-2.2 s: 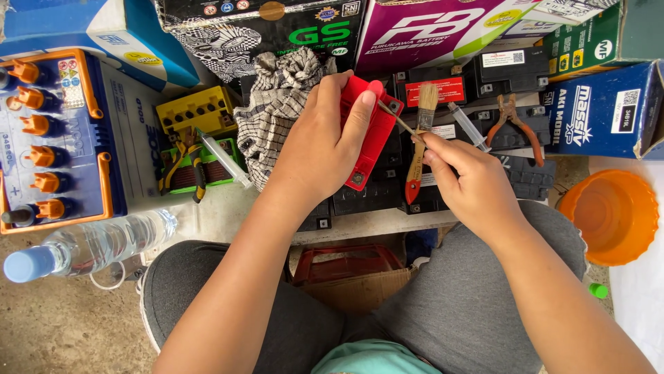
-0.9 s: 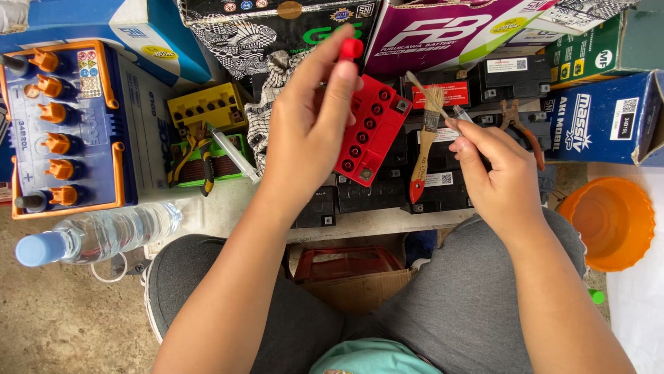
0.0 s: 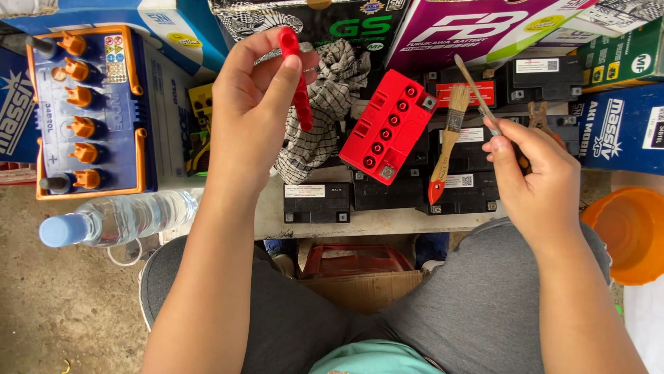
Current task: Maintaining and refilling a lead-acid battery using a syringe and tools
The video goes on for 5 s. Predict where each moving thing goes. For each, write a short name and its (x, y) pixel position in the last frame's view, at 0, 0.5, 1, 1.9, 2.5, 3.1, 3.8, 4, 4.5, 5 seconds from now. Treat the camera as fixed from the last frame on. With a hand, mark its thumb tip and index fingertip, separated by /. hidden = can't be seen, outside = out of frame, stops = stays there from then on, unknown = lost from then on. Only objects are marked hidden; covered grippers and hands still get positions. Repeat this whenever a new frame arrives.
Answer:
red battery cap strip: (298, 81) (267, 97) (377, 148) (507, 107) (469, 128) (472, 124) (474, 136) stops
screwdriver with black and orange handle: (494, 121) (488, 122) (534, 115) (532, 119) (486, 131) (478, 131) (410, 147) (315, 128) (271, 117) (304, 111)
left hand: (293, 61)/(290, 39) (257, 77)/(254, 56) (369, 145)/(364, 108) (424, 123)/(426, 104) (391, 114)/(391, 98) (376, 125)/(379, 107) (383, 187)/(379, 128) (331, 162)/(338, 125) (279, 124)/(276, 104) (313, 121)/(309, 105)
right hand: (497, 138)/(492, 122) (490, 138)/(490, 121) (526, 130)/(516, 123) (504, 132)/(504, 137) (467, 149)/(488, 139) (473, 148)/(477, 149) (391, 197)/(440, 126) (322, 209)/(359, 115) (378, 137)/(383, 111) (387, 126)/(406, 82)

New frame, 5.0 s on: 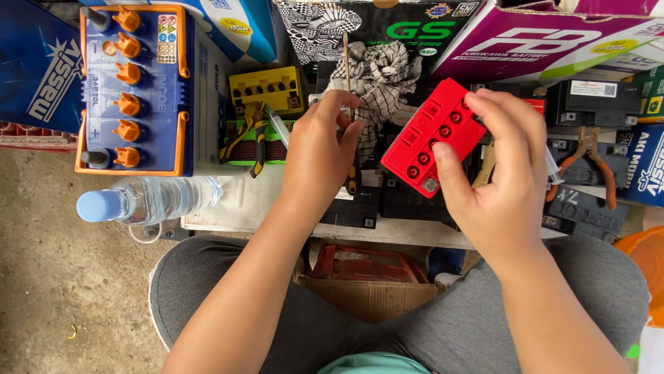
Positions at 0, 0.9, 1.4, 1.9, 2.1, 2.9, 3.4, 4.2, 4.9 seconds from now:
screwdriver with black and orange handle: (349, 114) (362, 109) (371, 113) (320, 115) (351, 114) (372, 92) (398, 89) (397, 103) (395, 90)
black and white checkered cloth: (376, 91) (388, 93) (389, 93) (347, 105) (365, 97) (382, 94) (372, 84) (370, 84) (384, 92)
left hand: (356, 125)/(356, 108) (380, 142)/(368, 96) (379, 133)/(355, 82) (342, 112)/(332, 80) (368, 122)/(349, 79) (378, 99)/(373, 90) (396, 106)/(397, 80) (390, 125)/(400, 84) (384, 115)/(392, 91)
right hand: (445, 142)/(473, 99) (401, 201)/(482, 94) (405, 195)/(482, 93) (405, 192)/(470, 95) (405, 192)/(468, 97) (405, 193)/(473, 95) (403, 194)/(483, 96) (413, 211)/(498, 98) (436, 205)/(512, 107)

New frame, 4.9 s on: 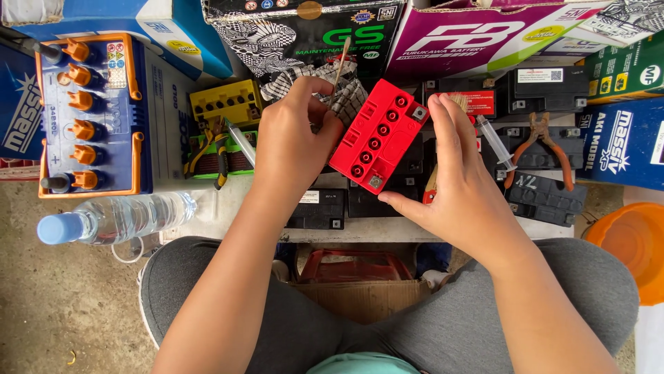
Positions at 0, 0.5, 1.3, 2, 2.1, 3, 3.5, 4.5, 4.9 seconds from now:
screwdriver with black and orange handle: (335, 93) (268, 116) (227, 107) (265, 133) (265, 131) (274, 164) (258, 155) stops
black and white checkered cloth: (330, 96) (313, 111) stops
clear plastic syringe: (496, 143) (496, 143) (496, 143) (496, 143) (496, 143) (496, 143) (494, 135) (476, 106) (451, 109)
left hand: (327, 118)/(331, 95) (258, 94)/(246, 76) (204, 75)/(191, 57) (248, 110)/(223, 72) (250, 112)/(245, 88) (276, 125)/(255, 110) (275, 101)/(265, 71) (356, 187)/(388, 85) (361, 187)/(395, 88)
right hand: (384, 200)/(434, 101) (385, 198)/(428, 102) (386, 196)/(424, 101) (386, 197)/(416, 104) (388, 196)/(415, 105) (464, 147)/(498, 76) (490, 145)/(492, 113) (471, 115)/(487, 71) (447, 122)/(472, 75)

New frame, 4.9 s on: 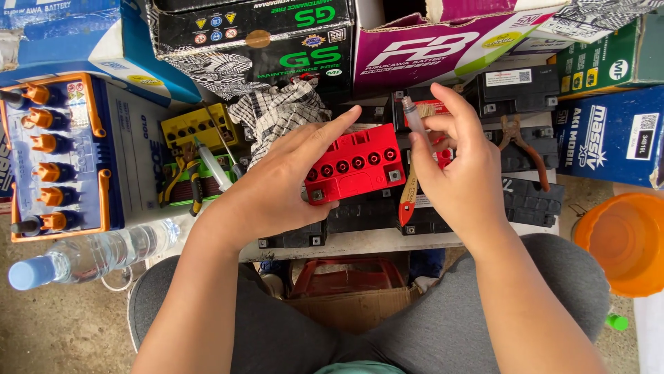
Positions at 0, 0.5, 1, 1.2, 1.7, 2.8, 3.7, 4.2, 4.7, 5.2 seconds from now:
small red-topped battery: (353, 163) (341, 156) stops
clear plastic syringe: (417, 125) (536, 167) outside outside outside (648, 270) (635, 261) (636, 257) (629, 255) (622, 255)
left hand: (334, 208)/(357, 110) (443, 255)/(456, 236) (663, 351)/outside (662, 342)/outside (653, 313)/(663, 314) (621, 274)/(638, 259) (622, 263)/(631, 255) (623, 257)/(630, 248) (628, 258)/(629, 249) (625, 263)/(630, 249)
right hand: (416, 138)/(434, 90) (540, 170)/(583, 156) outside outside (663, 316)/outside (641, 278)/(661, 275) (626, 270)/(638, 264) (628, 263)/(639, 257) (614, 264)/(618, 256) (612, 259)/(617, 253)

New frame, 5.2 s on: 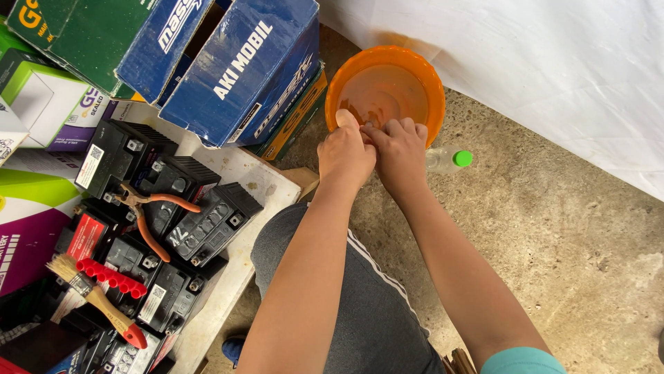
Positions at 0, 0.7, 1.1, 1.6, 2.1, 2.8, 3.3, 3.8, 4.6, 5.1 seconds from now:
small red-topped battery: (21, 360) (21, 360) (21, 360) (21, 360) (21, 360) (21, 360) (42, 364) (93, 320) (69, 336) (74, 335)
clear plastic syringe: (365, 133) (366, 135) (369, 139) (353, 177) outside outside outside outside outside outside
left hand: (364, 144)/(356, 130) (364, 149)/(356, 134) (365, 164)/(349, 141) (344, 245)/(323, 211) outside outside outside outside outside outside
right hand: (371, 140)/(367, 132) (373, 129)/(373, 126) (374, 141)/(371, 131) (345, 176)/(344, 166) outside outside outside outside/(6, 345) outside outside

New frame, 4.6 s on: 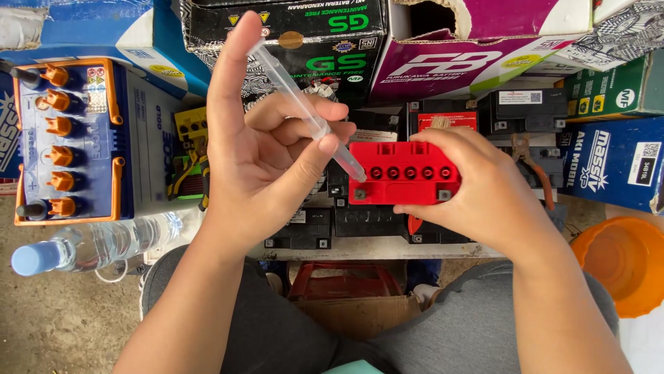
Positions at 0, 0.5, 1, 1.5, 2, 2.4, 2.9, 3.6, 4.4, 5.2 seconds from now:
small red-topped battery: (405, 173) (389, 170) (387, 167) stops
clear plastic syringe: (311, 116) (320, 122) (335, 126) (336, 129) (344, 137) (343, 131) (343, 138) (345, 144) (347, 150) (345, 155)
left hand: (329, 139)/(244, 33) (336, 150)/(294, 60) (343, 157)/(329, 78) (349, 161)/(322, 87) (350, 160)/(350, 100) (349, 162)/(346, 90) (346, 163)/(347, 101) (348, 166)/(346, 108) (348, 164)/(348, 120) (368, 174)/(354, 98)
right hand: (402, 215)/(417, 135) (387, 211)/(399, 135) (386, 208)/(399, 136) (387, 207)/(396, 139) (385, 207)/(394, 139) stops

